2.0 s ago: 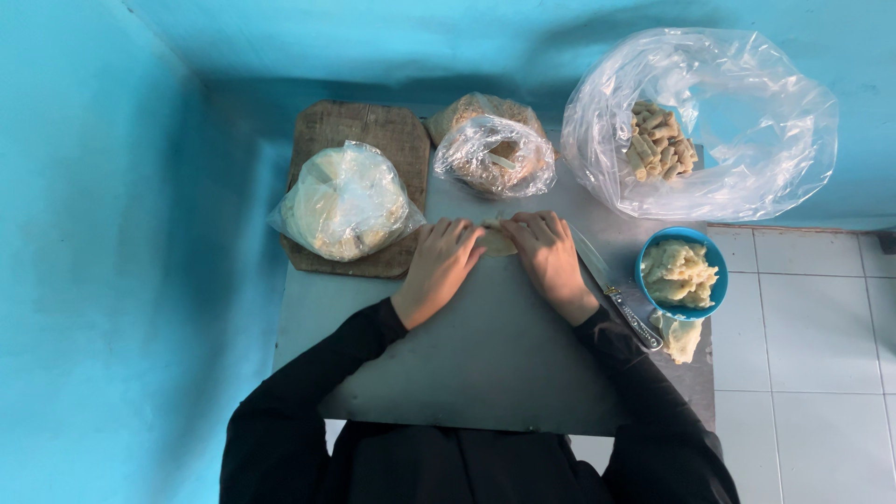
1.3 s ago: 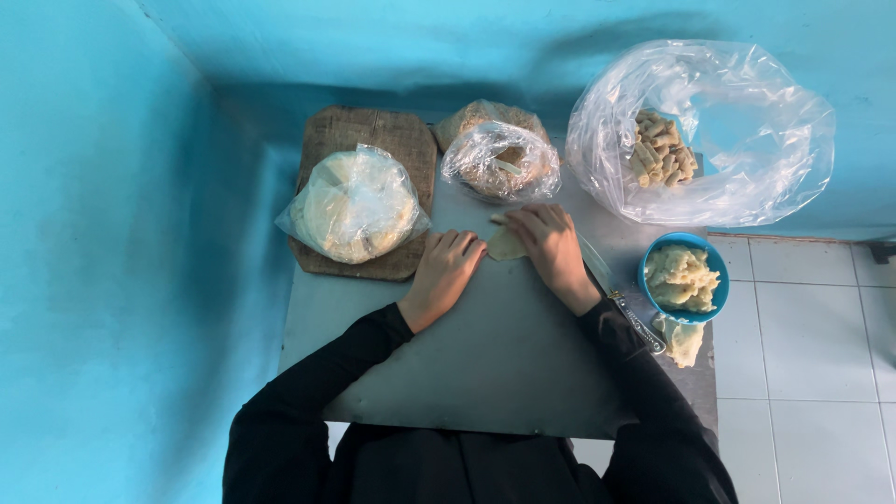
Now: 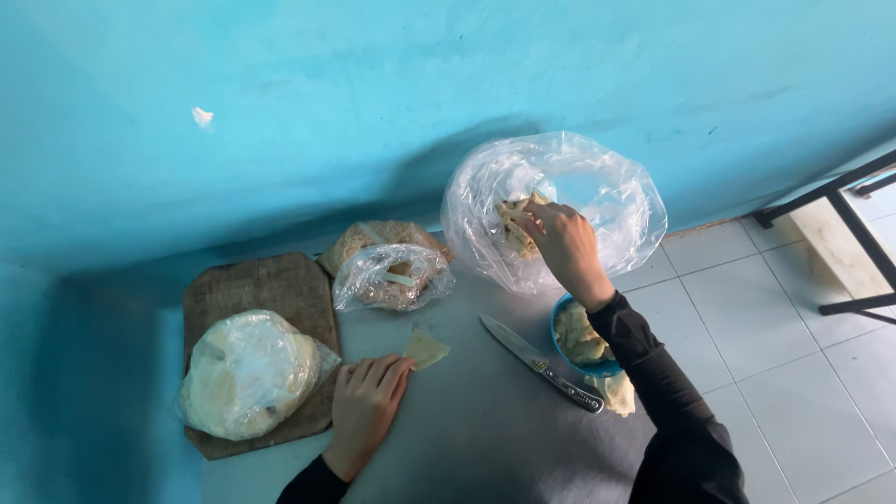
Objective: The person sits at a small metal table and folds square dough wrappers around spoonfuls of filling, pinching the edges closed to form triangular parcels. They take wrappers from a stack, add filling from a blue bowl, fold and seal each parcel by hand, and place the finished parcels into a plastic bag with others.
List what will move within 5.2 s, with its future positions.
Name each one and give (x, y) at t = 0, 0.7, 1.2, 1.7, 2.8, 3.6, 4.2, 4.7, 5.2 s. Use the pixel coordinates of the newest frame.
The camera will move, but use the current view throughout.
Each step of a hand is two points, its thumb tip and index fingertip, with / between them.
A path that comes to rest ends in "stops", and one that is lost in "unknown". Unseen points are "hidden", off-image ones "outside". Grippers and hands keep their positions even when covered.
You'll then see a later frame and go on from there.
small translucent plastic spoon: (399, 279) (399, 279) (405, 264) (409, 253) (451, 312) (453, 311) (454, 310) (457, 308) (461, 299)
left hand: (406, 376)/(408, 360) (413, 358)/(419, 337) (420, 341)/(422, 331) (419, 339)/(422, 329) (417, 331)/(414, 329) (418, 328)/(415, 327) (418, 329)/(416, 326) (424, 323)/(421, 315) (425, 323)/(420, 306)
right hand: (526, 220)/(529, 210) (444, 282)/(441, 260) (407, 243)/(409, 238) (436, 232)/(426, 228) (489, 304)/(477, 300) (488, 308)/(479, 303) (488, 307)/(478, 301) (489, 297)/(478, 294) (498, 288)/(485, 284)

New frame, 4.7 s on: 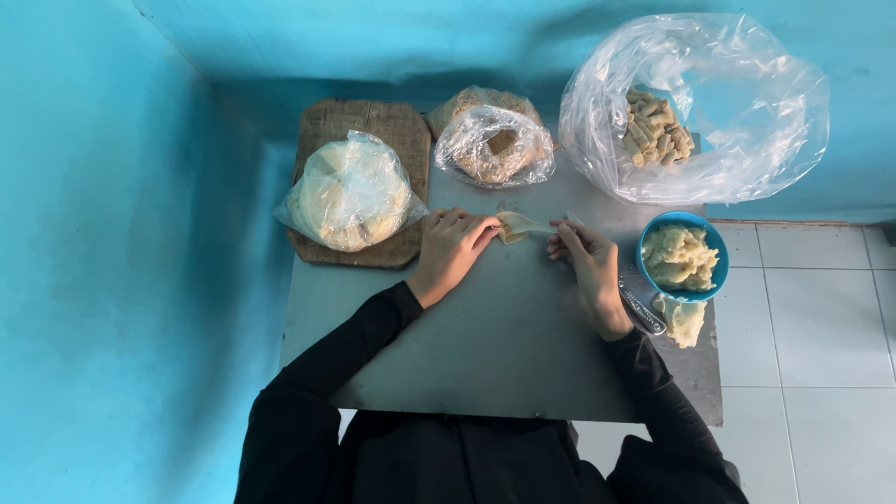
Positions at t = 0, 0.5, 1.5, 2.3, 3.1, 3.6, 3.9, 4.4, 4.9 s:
small translucent plastic spoon: (533, 225) (540, 218) (501, 152) stops
left hand: (495, 232)/(495, 223) (495, 233)/(497, 215) (492, 242)/(495, 233) (474, 257)/(491, 241) (473, 262)/(492, 241) (477, 264)/(494, 245) (494, 264)/(489, 248) (496, 254)/(484, 246) (491, 247)/(486, 242)
right hand: (565, 228)/(553, 223) (577, 221)/(563, 215) (529, 247)/(531, 235) (510, 242)/(508, 230) (520, 260)/(508, 244) (522, 271)/(507, 252) (521, 267)/(510, 249) (512, 248)/(513, 237) (508, 248)/(505, 236)

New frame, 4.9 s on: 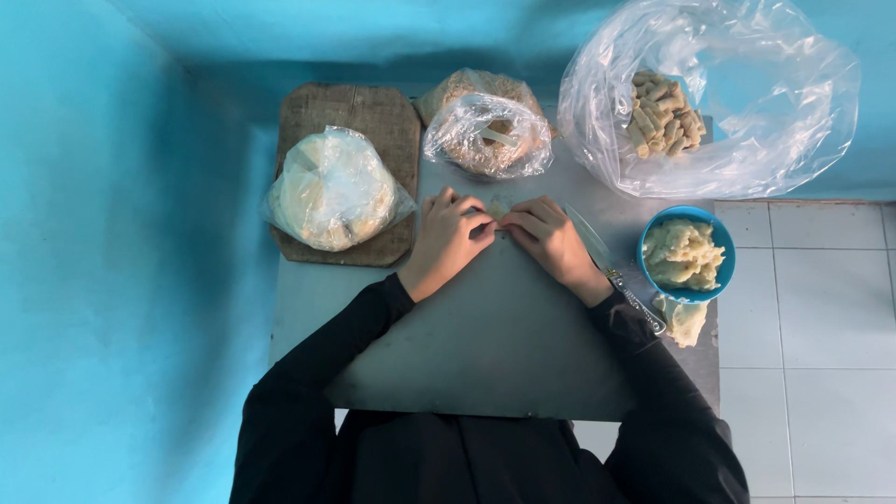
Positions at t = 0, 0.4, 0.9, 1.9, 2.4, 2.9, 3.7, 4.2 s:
left hand: (492, 230)/(487, 224) (487, 226)/(486, 220) (494, 225)/(487, 218) (499, 232)/(490, 223) (500, 220)/(490, 220) (500, 212)/(496, 208) (479, 206)/(490, 190) (494, 313)/(508, 296)
right hand: (510, 231)/(507, 218) (512, 237)/(504, 220) (511, 231)/(508, 217) (518, 230)/(518, 214) (520, 223)/(525, 215) (519, 222)/(509, 210) (512, 222)/(504, 201) (495, 203)/(494, 193)

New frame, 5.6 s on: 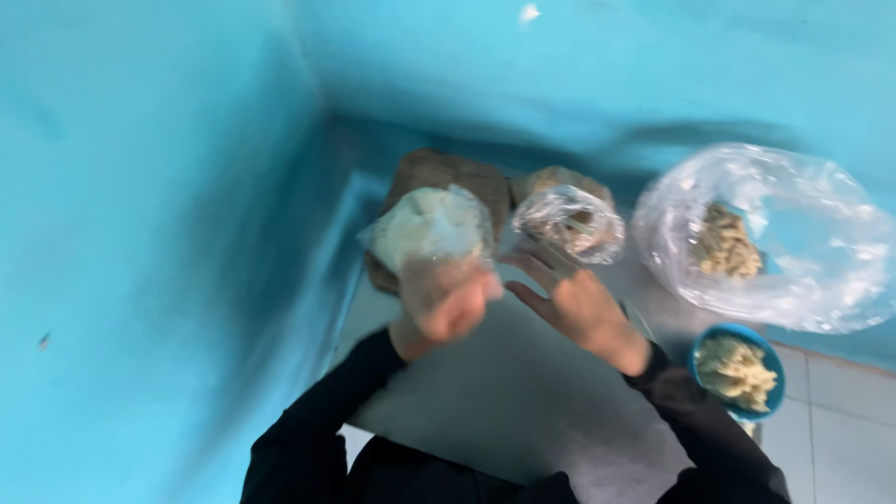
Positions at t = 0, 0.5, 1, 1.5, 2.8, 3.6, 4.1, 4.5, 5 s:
clear plastic bag of dough wrappers: (431, 232) (436, 234) (451, 229) (449, 228) (460, 237) (455, 231) (463, 229) (468, 216) (459, 224)
wedge-shaped stack of dough wrappers: hidden hidden hidden hidden hidden (574, 219) (541, 251) (508, 237) (520, 294)
left hand: (485, 286)/(491, 278) (448, 241)/(449, 167) (462, 272)/(424, 263) (457, 179)/(453, 193) (438, 192)/(427, 198) (441, 172)/(436, 185) (474, 182)/(474, 187) (505, 264)/(453, 186) (485, 227)/(472, 209)
right hand: (512, 289)/(505, 255) (467, 224)/(451, 213) (510, 192)/(498, 180) (504, 144)/(487, 128) (482, 231)/(468, 217) (604, 177)/(599, 182) (509, 231)/(504, 190) (509, 195)/(524, 213) (488, 241)/(474, 236)

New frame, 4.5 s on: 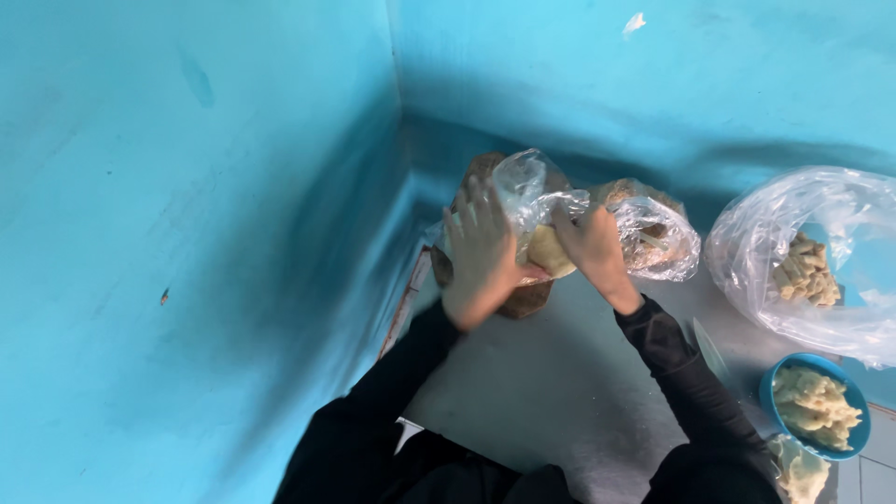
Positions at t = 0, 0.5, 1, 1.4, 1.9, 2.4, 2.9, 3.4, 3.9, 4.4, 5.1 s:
clear plastic bag of dough wrappers: (514, 227) (506, 231) (496, 246) (495, 248) (492, 239) (480, 234) (487, 232) (493, 240) stops
wedge-shaped stack of dough wrappers: (550, 252) (565, 309) (552, 283) (575, 283) (623, 305) (606, 300) (576, 312) (591, 317) (588, 308) (587, 307) (599, 323)
left hand: (548, 278)/(503, 196) (530, 239)/(518, 221) (528, 263)/(513, 223) (492, 241)/(492, 220) (492, 218)/(507, 197) (498, 219)/(493, 213) (534, 222)/(540, 216) (588, 286)/(598, 281) (560, 269)/(609, 297) (566, 276)/(609, 299) (601, 321)/(615, 315)
right hand: (556, 211)/(569, 230) (536, 253)/(521, 247) (536, 236)/(537, 243) (571, 247)/(550, 242) (643, 298)/(620, 280) (619, 304)/(618, 274) (589, 312)/(597, 292) (605, 319)/(615, 302) (583, 329)/(601, 313) (586, 331)/(590, 319) (616, 309)/(618, 297)

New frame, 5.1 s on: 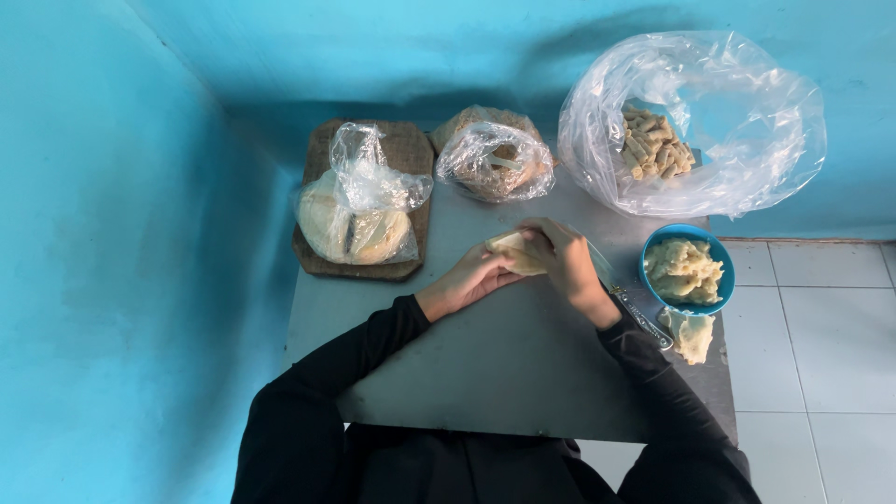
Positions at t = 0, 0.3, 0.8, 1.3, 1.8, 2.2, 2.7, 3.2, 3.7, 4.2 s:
wedge-shaped stack of dough wrappers: (517, 253) (520, 264) (514, 301) (522, 331) (529, 345) (530, 254) (533, 252) (530, 259) (531, 258) (513, 247)
single thin triangular dough wrapper: hidden hidden (537, 247) (516, 243) (513, 252) hidden hidden hidden (531, 225) (531, 225)
left hand: (517, 252)/(531, 241) (511, 248)/(530, 249) (496, 293)/(521, 290) (509, 323)/(530, 312) (513, 320)/(540, 314) (490, 234)/(544, 231) (501, 236)/(551, 239) (534, 266)/(545, 247) (514, 245)/(534, 244) (497, 230)/(531, 234)
right hand: (527, 235)/(525, 223) (519, 257)/(517, 237) (541, 232)/(532, 228) (530, 272)/(511, 248) (515, 284)/(512, 257) (607, 245)/(598, 232) (543, 287)/(542, 267) (555, 257)/(556, 250) (558, 251)/(549, 241) (547, 266)/(544, 241)

